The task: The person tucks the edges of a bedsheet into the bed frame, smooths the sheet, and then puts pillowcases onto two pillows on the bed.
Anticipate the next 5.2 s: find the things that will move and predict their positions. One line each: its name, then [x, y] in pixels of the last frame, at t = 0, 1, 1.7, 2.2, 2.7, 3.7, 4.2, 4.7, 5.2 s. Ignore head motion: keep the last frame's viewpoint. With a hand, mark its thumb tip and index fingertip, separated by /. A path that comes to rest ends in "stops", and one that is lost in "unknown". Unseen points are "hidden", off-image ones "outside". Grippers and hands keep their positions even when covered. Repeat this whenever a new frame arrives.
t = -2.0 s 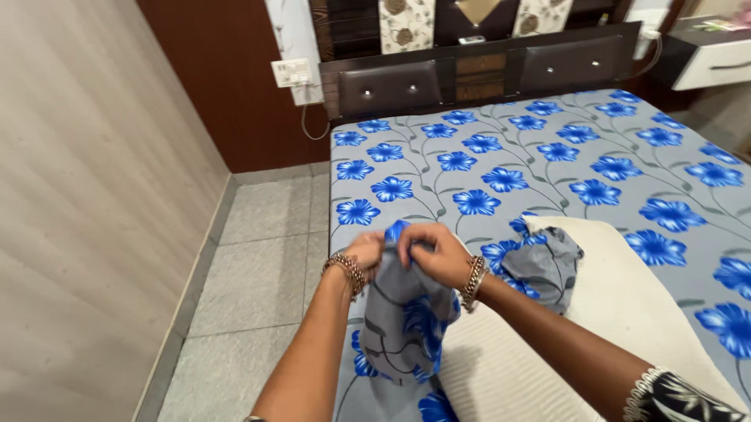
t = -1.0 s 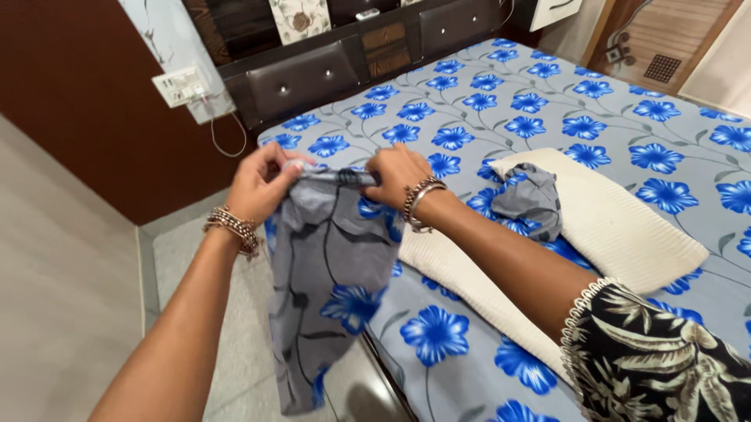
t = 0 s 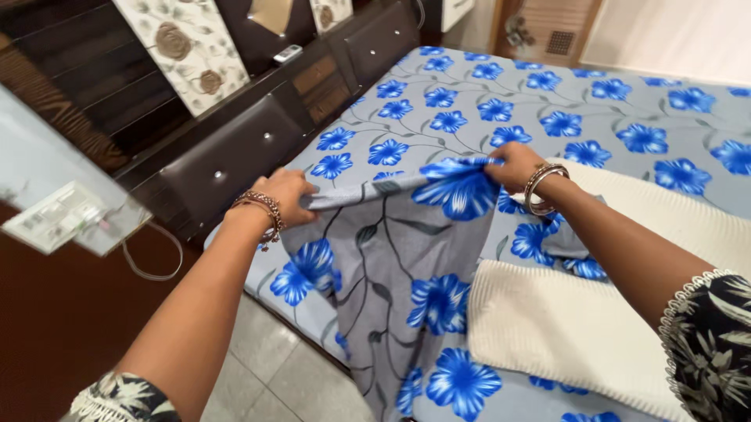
grey pillowcase with blue flowers: [393, 275] [397, 180] [410, 196] [378, 200] [375, 190] [383, 204] [383, 204] [381, 194] [375, 174]
cream ribbed pillow: [581, 334] [581, 334] [581, 334] [581, 334] [581, 334] [607, 357] [532, 344] [496, 352] [471, 325]
left hand: [313, 222]/[313, 199] [411, 149]/[407, 139] [380, 147]/[391, 145] [368, 226]/[346, 220] [357, 225]/[353, 212] [475, 308]/[469, 315] [438, 274]/[436, 274] [414, 243]/[416, 231] [408, 213]/[411, 207]
right hand: [490, 169]/[489, 170] [420, 156]/[420, 127] [459, 142]/[470, 132] [431, 245]/[460, 245] [481, 250]/[481, 250] [502, 276]/[527, 275] [457, 265]/[472, 270] [430, 261]/[443, 274] [450, 218]/[464, 233]

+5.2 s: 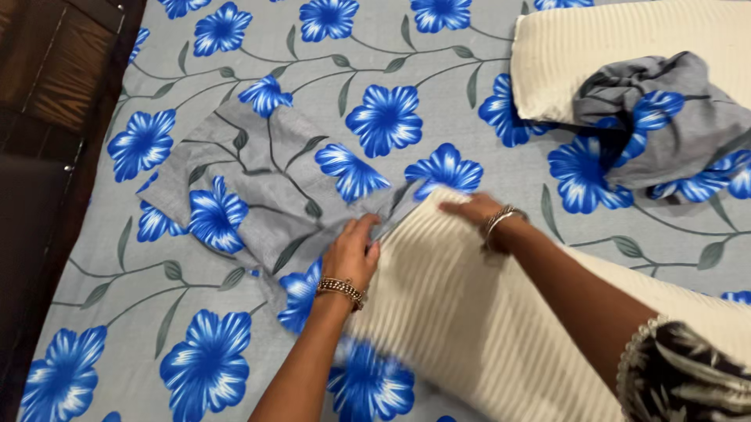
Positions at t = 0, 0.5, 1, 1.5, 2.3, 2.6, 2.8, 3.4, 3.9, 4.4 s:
grey pillowcase with blue flowers: [276, 205] [279, 204] [288, 213] [289, 210] [333, 174] [333, 176] [329, 175] [303, 189] [309, 183] [354, 164]
cream ribbed pillow: [540, 334] [530, 314] [552, 331] [564, 329] [560, 302] [546, 313] [546, 317] [474, 332] [467, 326] [462, 331]
left hand: [379, 242]/[377, 225] [336, 262]/[334, 256] [358, 291]/[356, 291] [409, 209]/[399, 180] [387, 283]/[381, 249] [353, 286]/[347, 252] [356, 262]/[352, 242] [336, 292]/[337, 283] [406, 181]/[410, 170] [463, 208]/[464, 180]
right hand: [443, 203]/[464, 208] [390, 340]/[371, 266] [374, 306]/[378, 283] [461, 248]/[475, 220] [409, 259]/[441, 220] [402, 322]/[403, 252] [411, 297]/[406, 261] [432, 229]/[438, 213] [429, 250]/[432, 224] [432, 207]/[440, 201]

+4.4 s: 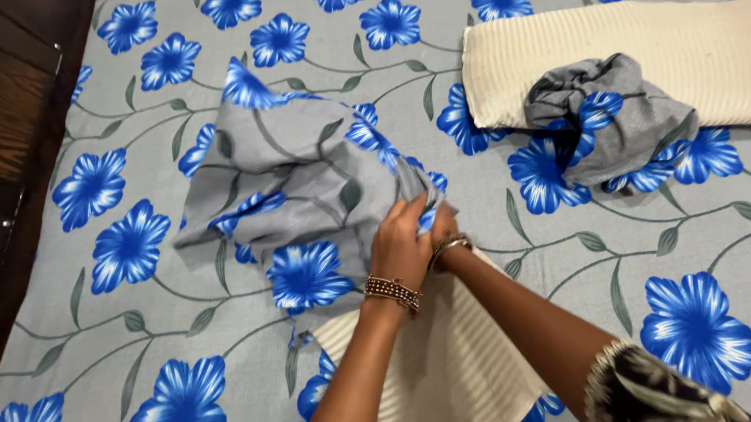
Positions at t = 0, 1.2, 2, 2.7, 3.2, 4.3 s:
grey pillowcase with blue flowers: [311, 193] [286, 203] [259, 232] [343, 209] [352, 211] [338, 218]
cream ribbed pillow: [440, 352] [396, 375] [386, 353] [441, 339] [414, 333] [447, 317]
left hand: [427, 226]/[426, 197] [312, 327]/[315, 298] [358, 240]/[358, 240] [428, 274]/[437, 251] [329, 281]/[299, 265] [259, 257]/[260, 244]
right hand: [400, 224]/[408, 216] [317, 319]/[323, 297] [370, 303]/[377, 273] [440, 270]/[448, 262] [431, 276]/[448, 256] [410, 206]/[406, 195]

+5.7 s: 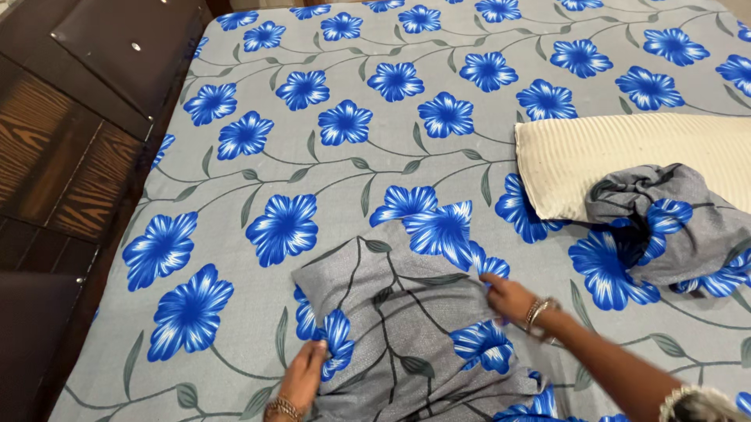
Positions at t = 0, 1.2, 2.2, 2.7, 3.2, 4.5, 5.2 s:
grey pillowcase with blue flowers: [405, 322] [402, 267] [403, 297] [398, 295] [408, 312] [420, 353] [424, 357]
cream ribbed pillow: hidden [423, 384] [462, 397] outside outside outside outside
left hand: [321, 346]/[323, 346] [366, 289]/[366, 283] [311, 340]/[316, 336] outside/[443, 367] [513, 404]/[519, 396] outside outside
right hand: [492, 298]/[480, 285] [443, 267]/[433, 256] [477, 287]/[463, 277] [486, 347]/[501, 319] outside/[479, 403] [485, 408]/[499, 394] outside

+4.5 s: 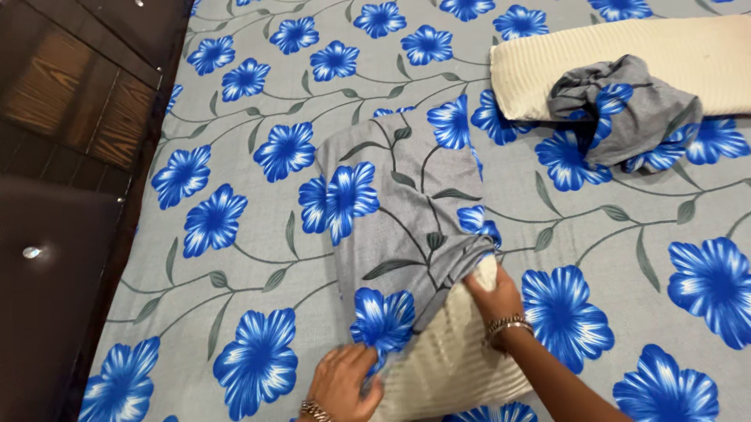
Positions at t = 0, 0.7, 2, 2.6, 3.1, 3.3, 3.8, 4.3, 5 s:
grey pillowcase with blue flowers: [405, 223] [408, 230] [400, 222] [399, 217] [423, 227] [425, 237] [425, 222] [440, 251] [434, 266]
cream ribbed pillow: [446, 352] [469, 384] [445, 302] [481, 279] [501, 302] [363, 351] [461, 291] [538, 337] [476, 373]
left hand: [380, 379]/[374, 356] [526, 295]/[526, 293] [320, 330]/[316, 305] [449, 260]/[440, 225] [536, 261]/[535, 238] [558, 266]/[561, 260] [458, 314]/[477, 283] [485, 386]/[515, 348] outside
right hand: [464, 274]/[478, 268] [474, 315]/[476, 296] [414, 305]/[414, 291] [420, 302]/[420, 294] [477, 301]/[485, 279] [448, 299]/[458, 274] [494, 268]/[497, 269] [569, 386]/[544, 380] [534, 343]/[555, 342]

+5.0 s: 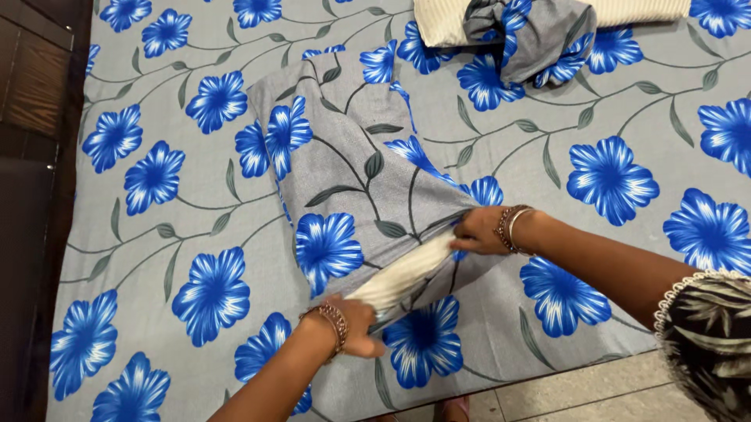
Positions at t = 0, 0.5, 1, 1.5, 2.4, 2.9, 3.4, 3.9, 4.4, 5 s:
grey pillowcase with blue flowers: [364, 188] [362, 193] [336, 186] [247, 189] [241, 213] [215, 209] [211, 206] [213, 203] [150, 211] [155, 190]
cream ribbed pillow: [405, 272] [372, 278] [341, 284] hidden hidden hidden hidden hidden hidden hidden
left hand: [379, 349]/[361, 332] [305, 274]/[302, 273] [290, 228]/[281, 226] [250, 274]/[235, 222] [156, 255]/[161, 264] [134, 261]/[88, 250] [110, 303]/[85, 287] [141, 229]/[147, 228] [85, 242]/[66, 240] [152, 198]/[134, 169]
right hand: [453, 241]/[474, 240] [466, 222]/[460, 208] [390, 230]/[410, 209] [289, 226]/[287, 221] [287, 155]/[286, 166] [222, 180]/[205, 138] [109, 275]/[90, 261] [183, 167]/[180, 140] [213, 146]/[231, 150] [226, 130]/[238, 120]

